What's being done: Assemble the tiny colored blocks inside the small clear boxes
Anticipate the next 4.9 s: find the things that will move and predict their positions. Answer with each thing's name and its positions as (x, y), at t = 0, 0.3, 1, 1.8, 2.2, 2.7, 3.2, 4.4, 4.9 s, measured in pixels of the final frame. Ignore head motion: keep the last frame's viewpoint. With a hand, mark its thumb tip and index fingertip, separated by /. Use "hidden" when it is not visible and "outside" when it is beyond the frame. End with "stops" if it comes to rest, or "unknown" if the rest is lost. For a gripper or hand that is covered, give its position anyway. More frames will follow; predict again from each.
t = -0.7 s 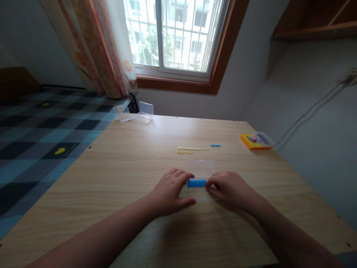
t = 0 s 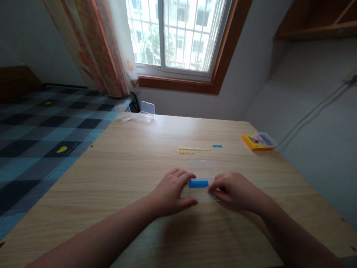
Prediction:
right hand: (214, 191)/(210, 197) (214, 188)/(211, 194) (214, 194)/(218, 204) (214, 189)/(211, 194) (213, 189)/(215, 196) (216, 191)/(213, 196) (214, 190)/(213, 196) (213, 185)/(213, 191) (215, 184)/(212, 189)

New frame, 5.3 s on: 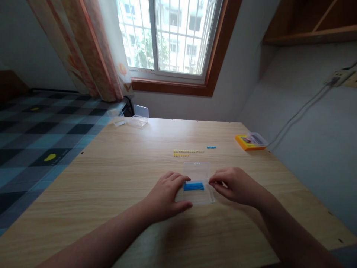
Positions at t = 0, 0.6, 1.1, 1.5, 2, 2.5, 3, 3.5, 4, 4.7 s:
right hand: (214, 184)/(211, 188) (207, 187)/(209, 193) (207, 187)/(209, 194) (206, 188)/(209, 194) (207, 188)/(207, 193) (221, 153)/(218, 146) (208, 154)/(206, 146) (215, 153)/(211, 152) (210, 153)/(211, 154) (214, 159)/(213, 159)

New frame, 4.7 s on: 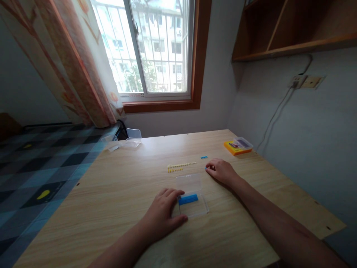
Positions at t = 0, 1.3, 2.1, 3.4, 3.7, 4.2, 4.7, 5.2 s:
tiny blue block: (207, 168) (199, 208) (203, 210) (197, 206) (197, 206) (194, 206) stops
tiny blue block: (208, 168) hidden (204, 213) stops
left hand: (184, 218)/(185, 196) (188, 220)/(187, 196) (188, 220)/(187, 196) (189, 221)/(187, 197) (188, 221)/(187, 198) (188, 220)/(189, 200) (189, 219)/(192, 206) (188, 218)/(192, 206)
right hand: (208, 169)/(207, 169) (204, 206)/(203, 212) (211, 205)/(205, 211) (201, 208)/(205, 213) (202, 207)/(204, 212) (200, 207)/(198, 214) stops

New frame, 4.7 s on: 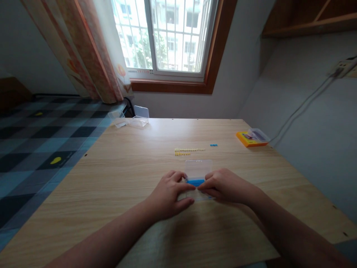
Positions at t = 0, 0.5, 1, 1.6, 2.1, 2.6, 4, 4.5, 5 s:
tiny blue block: (197, 188) (198, 188) (204, 192) (207, 188) (206, 183) stops
right hand: (205, 190)/(202, 196) (205, 190)/(203, 196) (210, 189)/(204, 193) (215, 188)/(211, 194) (213, 183)/(210, 188) (212, 185)/(215, 191) (213, 186)/(212, 192) (220, 197)/(210, 202) (220, 193)/(208, 199)

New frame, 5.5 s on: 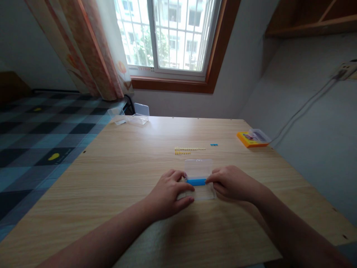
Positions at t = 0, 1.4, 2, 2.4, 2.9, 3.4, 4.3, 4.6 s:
tiny blue block: (211, 145) (211, 145) (211, 145) (216, 157) (218, 159) (208, 183) (206, 188) (206, 184)
left hand: (193, 201)/(195, 192) (189, 197)/(194, 188) (186, 195)/(192, 171) (187, 195)/(190, 170) (187, 195)/(191, 171) (187, 196)/(192, 172) (189, 197)/(193, 173) (189, 198)/(193, 173)
right hand: (215, 185)/(207, 188) (221, 150)/(218, 141) (212, 153)/(210, 145) (216, 158)/(215, 158) (218, 159)/(217, 161) (213, 184)/(209, 188) (213, 189)/(210, 195) (214, 187)/(211, 192)

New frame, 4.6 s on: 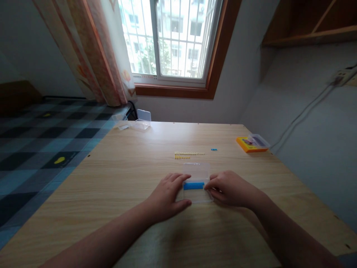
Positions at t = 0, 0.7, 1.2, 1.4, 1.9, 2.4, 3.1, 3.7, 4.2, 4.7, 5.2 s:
tiny blue block: (212, 150) (212, 150) (212, 150) (212, 150) (211, 154) (212, 156) (217, 159) (205, 190) (201, 193) (203, 196) (204, 187)
right hand: (213, 191)/(209, 197) (209, 188)/(204, 190) (220, 155)/(216, 150) (216, 158)/(214, 150) (212, 157)/(209, 152) (213, 157)/(211, 156) (218, 159)/(216, 159) (208, 190)/(205, 194) (205, 194)/(201, 197) (209, 196)/(204, 201) (211, 189)/(209, 195)

